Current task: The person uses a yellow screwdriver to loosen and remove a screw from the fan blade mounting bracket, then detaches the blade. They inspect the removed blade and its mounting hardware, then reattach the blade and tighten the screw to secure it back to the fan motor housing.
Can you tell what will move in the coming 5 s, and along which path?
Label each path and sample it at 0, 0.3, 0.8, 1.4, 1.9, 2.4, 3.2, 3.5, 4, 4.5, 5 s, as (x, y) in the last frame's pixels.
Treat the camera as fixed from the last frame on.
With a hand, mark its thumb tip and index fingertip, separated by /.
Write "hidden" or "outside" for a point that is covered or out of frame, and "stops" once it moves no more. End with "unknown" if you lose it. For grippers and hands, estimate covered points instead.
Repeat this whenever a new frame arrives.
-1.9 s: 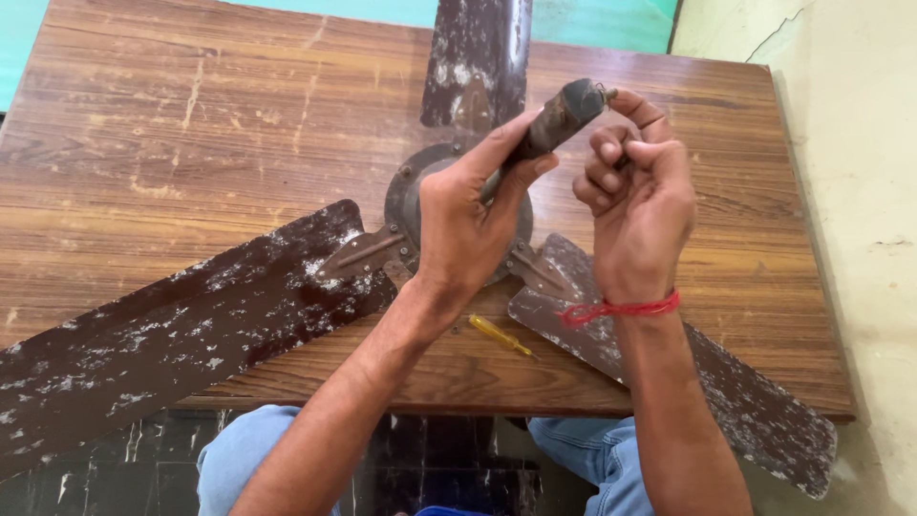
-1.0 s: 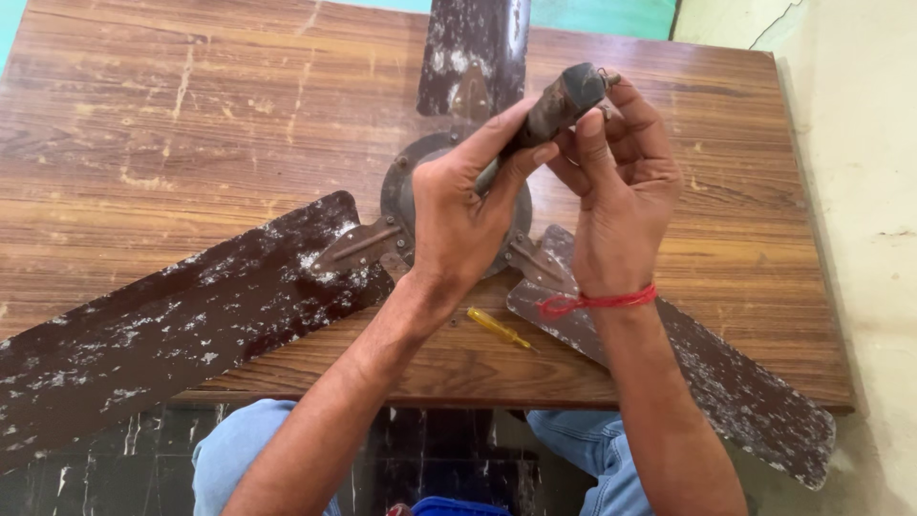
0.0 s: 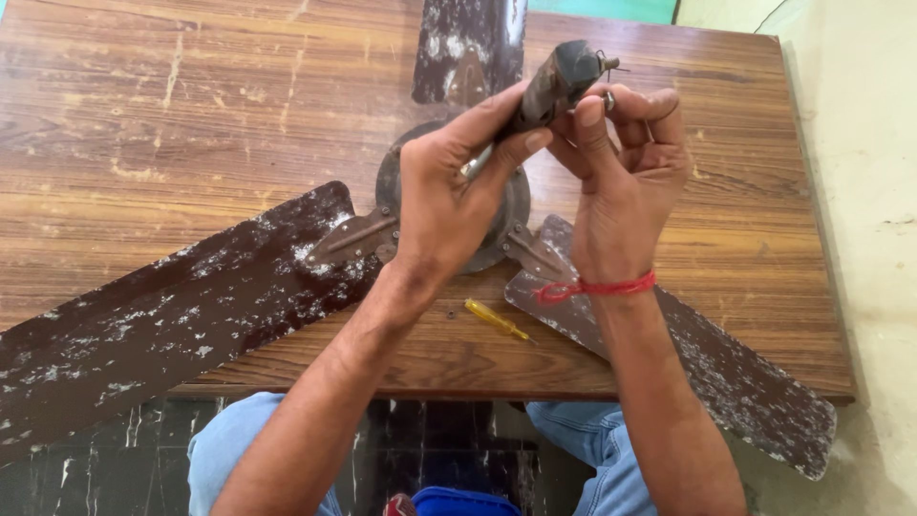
metal bolt: (602, 100) (598, 109) (588, 115) (578, 121) (571, 117) (567, 118) (534, 119) (522, 119) (519, 119) (532, 105) (529, 110)
small metal nut: (451, 315) (451, 315) (451, 315) (451, 315) (451, 315) (451, 315) (451, 315) (451, 315) (451, 315) (451, 315) (461, 278)
left hand: (540, 138)/(539, 83) (537, 143)/(538, 88) (533, 143)/(538, 88) (527, 139)/(530, 88) (529, 147)/(530, 94) (530, 148)/(525, 95) (535, 148)/(527, 88) (537, 146)/(530, 89) (503, 159)/(535, 79) (411, 226)/(436, 222) (439, 304)/(445, 298)
right hand: (594, 113)/(608, 111) (593, 119)/(609, 110) (594, 121)/(616, 108) (591, 125)/(605, 112) (583, 122)/(597, 111) (587, 112)/(593, 94) (577, 121)/(576, 115) (574, 128)/(559, 134) (524, 146)/(552, 123) (533, 120)/(567, 104) (528, 130)/(561, 112)

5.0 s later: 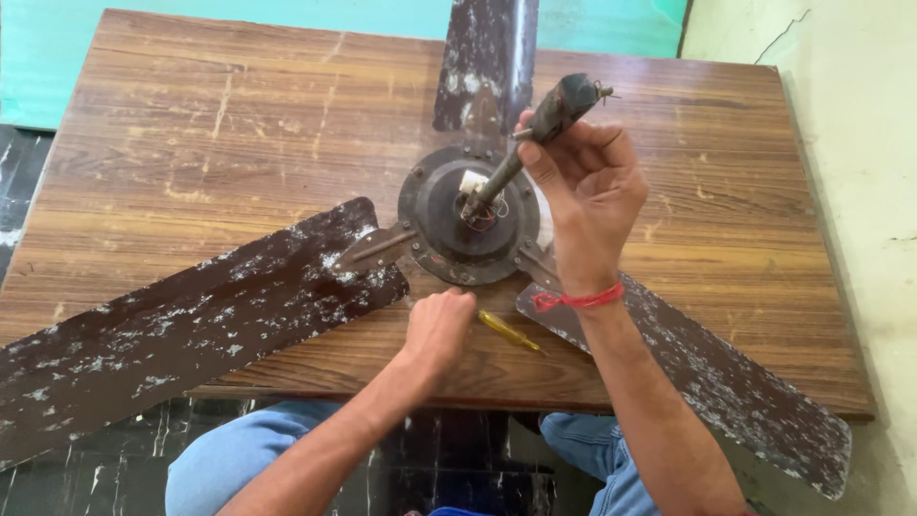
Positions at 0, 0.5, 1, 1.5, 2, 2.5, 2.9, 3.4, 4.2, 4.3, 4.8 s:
dark metal downrod shackle with rubber roller: (563, 106) (558, 106) (541, 115) (540, 117) (541, 117) (537, 116) (535, 124) (533, 127) (531, 118) stops
metal bolt: (529, 133) (526, 133) (512, 141) (512, 143) (517, 144) (520, 144) hidden hidden hidden hidden hidden
small metal nut: (473, 286) (485, 230) (502, 144) (506, 141) (509, 140) hidden hidden hidden hidden hidden hidden
left hand: (455, 319)/(461, 314) (470, 270)/(476, 260) (494, 161)/(491, 128) (499, 157)/(496, 125) stops
right hand: (529, 150)/(556, 134) (528, 151)/(558, 131) (517, 159)/(540, 134) (516, 162)/(542, 138) (553, 145)/(554, 127) (554, 139)/(549, 126) (549, 138)/(544, 126) (554, 142)/(547, 124) (557, 135)/(542, 128) (559, 129)/(541, 125) (558, 138)/(540, 126)

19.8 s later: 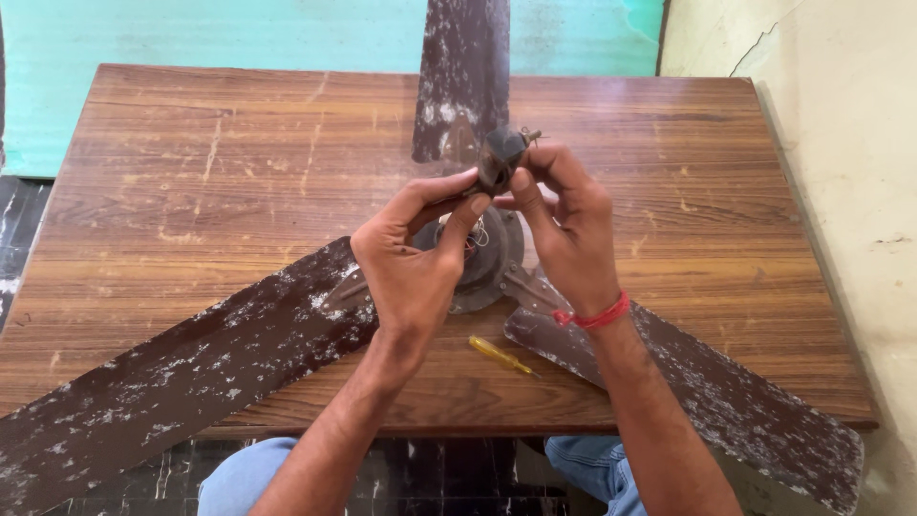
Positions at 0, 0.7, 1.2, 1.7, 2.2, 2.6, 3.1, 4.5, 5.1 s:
dark metal downrod shackle with rubber roller: (500, 158) (494, 159) (491, 156) (493, 156) (490, 161) (491, 158) (278, 94) stops
metal bolt: hidden (497, 178) (493, 175) hidden hidden hidden hidden (299, 139) (299, 139)
left hand: (479, 200)/(473, 173) (478, 198)/(472, 172) (473, 196)/(468, 170) (474, 193)/(468, 171) (475, 194)/(466, 172) (476, 192)/(466, 163) (443, 266)/(425, 235) (418, 315)/(409, 269) (424, 324)/(403, 272)
right hand: (513, 176)/(504, 169) (514, 171)/(513, 162) (504, 177)/(503, 157) (510, 173)/(504, 163) (508, 173)/(501, 164) (512, 166)/(513, 154) (504, 349)/(502, 321) (516, 398)/(506, 372) (527, 393)/(525, 367)

